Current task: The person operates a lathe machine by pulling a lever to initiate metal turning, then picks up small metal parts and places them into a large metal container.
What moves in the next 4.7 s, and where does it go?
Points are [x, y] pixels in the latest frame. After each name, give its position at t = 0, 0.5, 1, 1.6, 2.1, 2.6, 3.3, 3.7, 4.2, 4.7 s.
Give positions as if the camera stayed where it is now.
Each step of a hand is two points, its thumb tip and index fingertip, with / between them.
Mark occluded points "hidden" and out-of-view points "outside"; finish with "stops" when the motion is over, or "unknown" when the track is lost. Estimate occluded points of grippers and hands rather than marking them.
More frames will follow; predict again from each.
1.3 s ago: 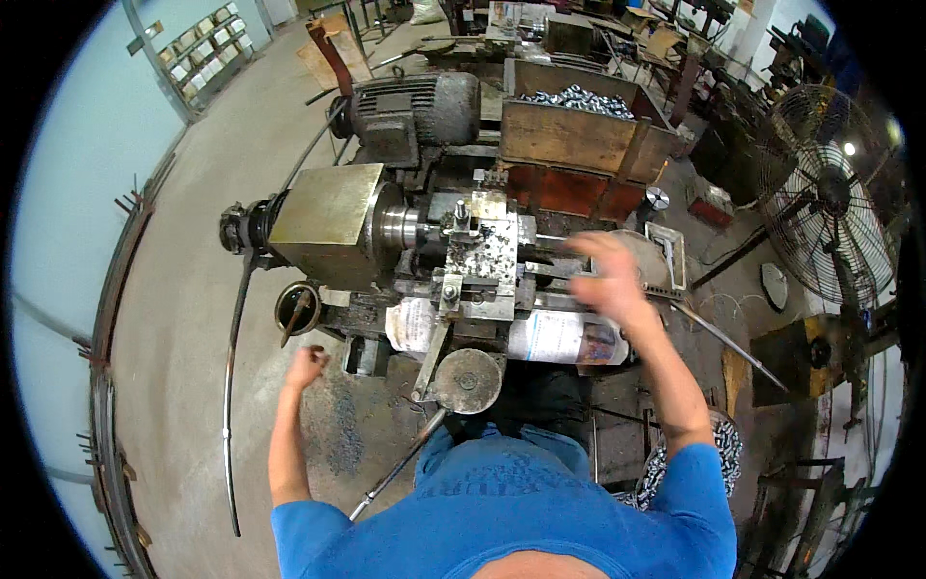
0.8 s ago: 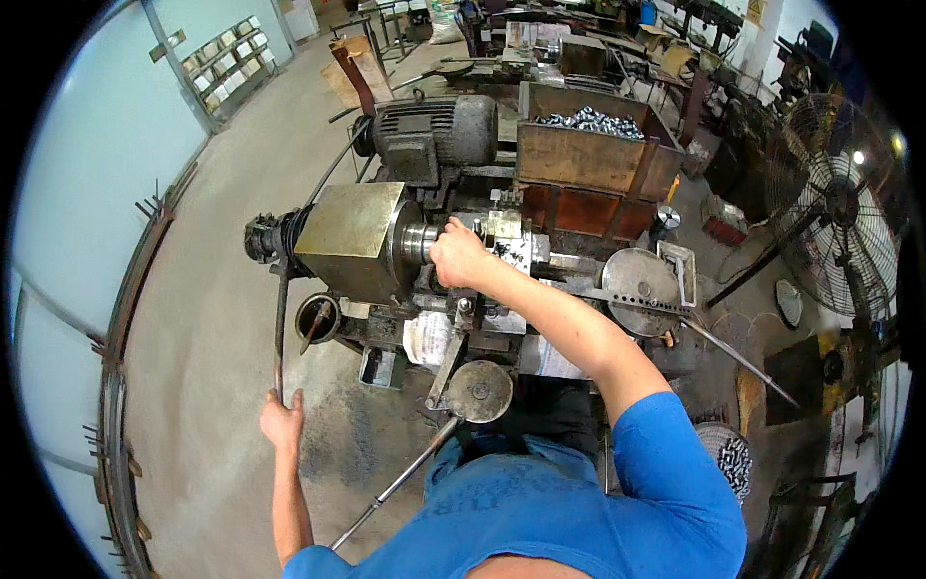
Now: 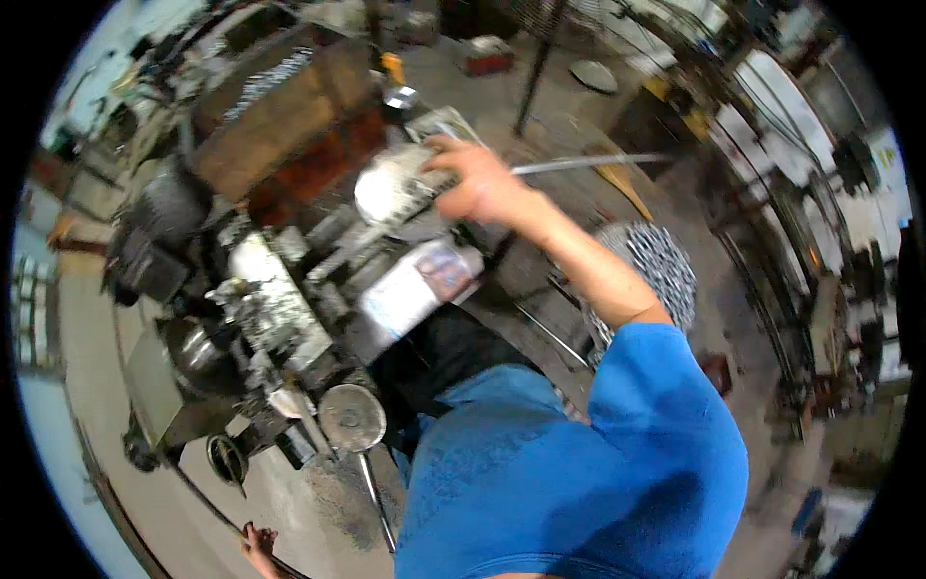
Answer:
long dark curved lever bar: [224, 518] [219, 517] [237, 523] [260, 532] [267, 533] [228, 544] [238, 549] stops
shiny steel feed lever: [593, 161] [593, 161] [593, 161] [593, 161] [593, 161] [593, 161] [574, 163] [578, 239] [558, 264] [579, 171]
small shiny metal part: hidden hidden [629, 258] [218, 325] [219, 316] [227, 322] stops
steel lathe carriage with tool posts: [272, 307] [272, 307] [272, 307] [272, 307] [272, 307] [272, 307] [307, 286] [293, 308] [287, 312] [299, 306]
left hand: [247, 524]/[250, 523] [241, 520]/[245, 520] [254, 521]/[256, 522] [283, 539]/[275, 543] [295, 550]/[288, 554] [249, 553]/[238, 555] [298, 471]/[290, 466] [336, 522]/[331, 519] [324, 493]/[319, 490] [289, 457]/[275, 453]
right hand: [450, 203]/[435, 172] [616, 275]/[625, 267] [625, 247]/[623, 249] [246, 335]/[235, 325] [228, 334]/[226, 319] [243, 345]/[231, 333] [573, 171]/[566, 146] [590, 256]/[594, 232] [576, 289]/[582, 263] [564, 187]/[565, 151]

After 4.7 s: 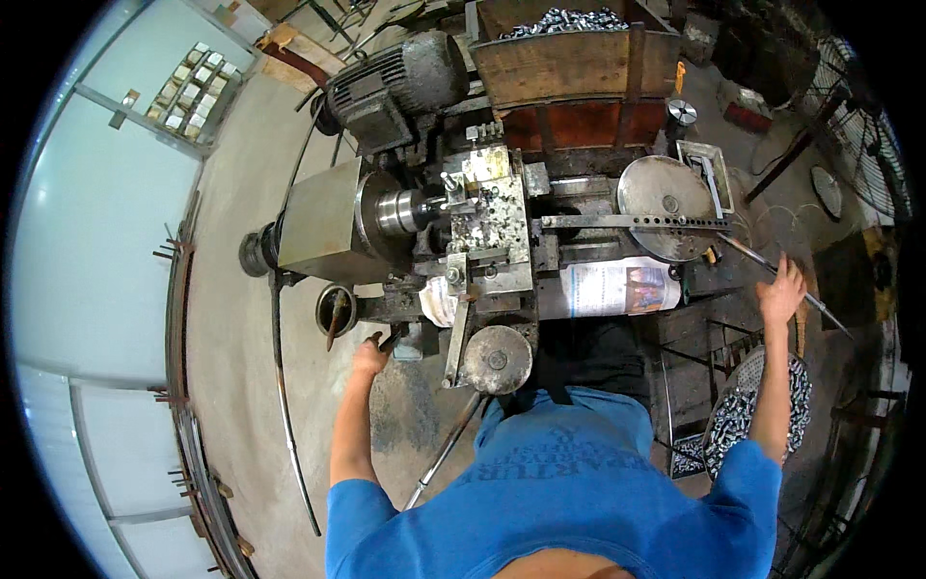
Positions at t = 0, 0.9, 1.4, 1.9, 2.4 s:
long dark curved lever bar: [281, 384] [281, 384] [308, 386] [303, 363] [285, 351]
small shiny metal part: [435, 208] [435, 208] [416, 209] outside hidden
left hand: [390, 346]/[378, 335] [320, 358]/[315, 349] [332, 409]/[321, 418] [321, 378]/[323, 380] [309, 370]/[308, 374]
right hand: [768, 286]/[786, 255] [469, 239]/[458, 213] [436, 229]/[436, 223] [523, 82]/[500, 30] [775, 346]/[782, 337]

